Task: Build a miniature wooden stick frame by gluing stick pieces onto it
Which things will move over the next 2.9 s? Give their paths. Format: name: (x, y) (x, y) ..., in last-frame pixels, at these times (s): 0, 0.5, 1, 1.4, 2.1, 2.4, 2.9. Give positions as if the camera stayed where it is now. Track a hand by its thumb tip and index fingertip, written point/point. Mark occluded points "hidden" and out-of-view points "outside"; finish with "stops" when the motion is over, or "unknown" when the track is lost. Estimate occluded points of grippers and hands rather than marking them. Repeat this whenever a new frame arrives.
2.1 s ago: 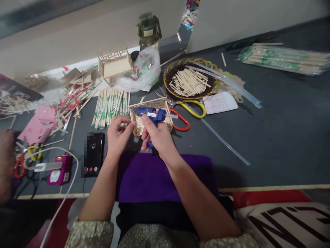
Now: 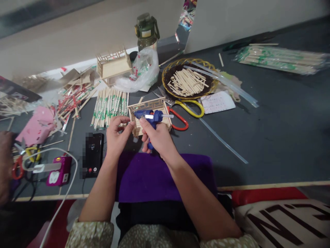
blue hot glue gun: (151, 118) (165, 121) (185, 125) (207, 129) (238, 120) (222, 128) (234, 128)
left hand: (133, 123)/(131, 122) (133, 123)/(131, 122) (132, 122)/(130, 122) (116, 128)/(122, 129) (110, 128)/(116, 130) (107, 129)/(115, 131) (108, 129)/(112, 132)
right hand: (136, 117)/(142, 133) (150, 118)/(151, 133) (169, 131)/(169, 132) (194, 142)/(185, 132) (240, 123)/(229, 124) (225, 127)/(223, 130) (231, 128)/(226, 131)

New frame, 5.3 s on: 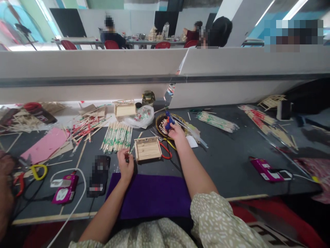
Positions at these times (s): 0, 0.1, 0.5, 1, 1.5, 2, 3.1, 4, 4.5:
blue hot glue gun: (169, 121) (166, 122) (163, 124) stops
left hand: (131, 154)/(129, 151) (131, 154)/(130, 151) (132, 153)/(131, 151) (134, 148)/(132, 149) (136, 148)/(134, 149) stops
right hand: (168, 124)/(168, 120) (167, 124)/(167, 120) (166, 126)/(169, 122) (141, 156)/(137, 151) (139, 157)/(136, 150) (138, 157)/(135, 150) (160, 146)/(159, 144) stops

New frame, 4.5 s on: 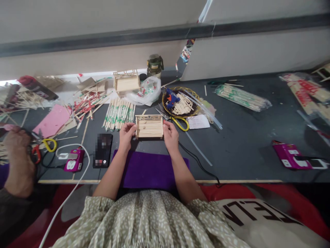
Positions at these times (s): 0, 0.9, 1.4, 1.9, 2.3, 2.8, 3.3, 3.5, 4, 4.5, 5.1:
small wooden stick piece: (144, 127) (144, 127) hidden hidden hidden hidden (151, 130) (149, 129) (164, 121) hidden hidden
left hand: (138, 125)/(134, 126) (133, 128)/(130, 128) (130, 142)/(129, 137) (136, 149)/(136, 144) (137, 150)/(141, 145) (123, 147)/(121, 141) (149, 132)/(154, 126) (147, 126)/(150, 123) (136, 123)/(133, 122) (125, 119)/(123, 118) (128, 112)/(139, 121)
right hand: (164, 125)/(163, 123) (169, 125)/(168, 123) (146, 128)/(145, 126) (149, 125)/(146, 121) (144, 126)/(144, 124) (147, 136)/(149, 135) (148, 133)/(151, 130) (148, 128)/(149, 125) (162, 123)/(165, 118) (179, 115)/(180, 120) (168, 119)/(171, 125)

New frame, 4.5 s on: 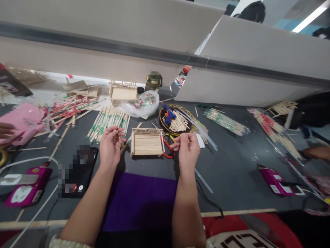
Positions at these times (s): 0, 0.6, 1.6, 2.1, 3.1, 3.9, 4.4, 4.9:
miniature wooden stick frame: (147, 143) (145, 141) (149, 133) (151, 132) (149, 130) stops
small wooden stick piece: hidden hidden hidden (174, 136) (155, 140) (150, 139) (148, 138) (147, 140)
left hand: (119, 129)/(116, 128) (124, 122)/(133, 134) (140, 135)/(139, 131) (144, 142)/(139, 131) (147, 146)/(141, 133) stops
right hand: (183, 132)/(180, 137) (168, 135)/(169, 142) (166, 134)/(167, 140) (172, 136)/(176, 134) (153, 140)/(154, 138) (149, 138)/(150, 137) (149, 138)/(148, 136) (149, 138)/(148, 139)

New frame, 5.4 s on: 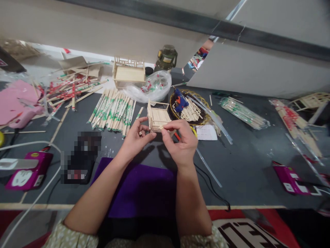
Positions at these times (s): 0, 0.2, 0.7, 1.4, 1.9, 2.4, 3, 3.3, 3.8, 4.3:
small wooden stick piece: (162, 127) (162, 127) (158, 128) (159, 131) (148, 135) (146, 135) hidden hidden hidden hidden
left hand: (157, 134)/(148, 119) (157, 133)/(148, 119) (156, 133)/(147, 120) (148, 140)/(142, 114) (147, 137)/(148, 135) (145, 134)/(145, 133) (145, 132)/(145, 133) (145, 131)/(144, 132) stops
right hand: (164, 129)/(163, 132) (163, 129)/(161, 126) (161, 128)/(159, 130) (159, 131)/(157, 120) (150, 135)/(147, 124) (148, 135)/(148, 114) (146, 133)/(148, 109) (146, 131)/(147, 107) stops

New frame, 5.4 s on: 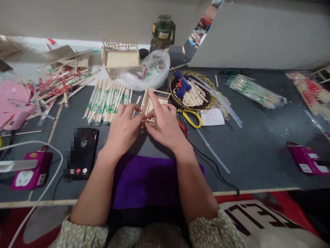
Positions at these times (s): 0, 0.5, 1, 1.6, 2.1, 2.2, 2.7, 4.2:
left hand: (139, 119)/(145, 119) (140, 119)/(144, 119) (141, 119)/(144, 120) (142, 120)/(144, 118) (141, 120)/(144, 118) (141, 119)/(144, 118) (141, 119)/(145, 120) (125, 121)/(133, 109)
right hand: (145, 122)/(143, 91) (144, 120)/(144, 90) (146, 119)/(148, 86) (146, 120)/(147, 87) (147, 119)/(146, 90) (147, 120)/(146, 91) (145, 119)/(144, 91) (142, 121)/(145, 94)

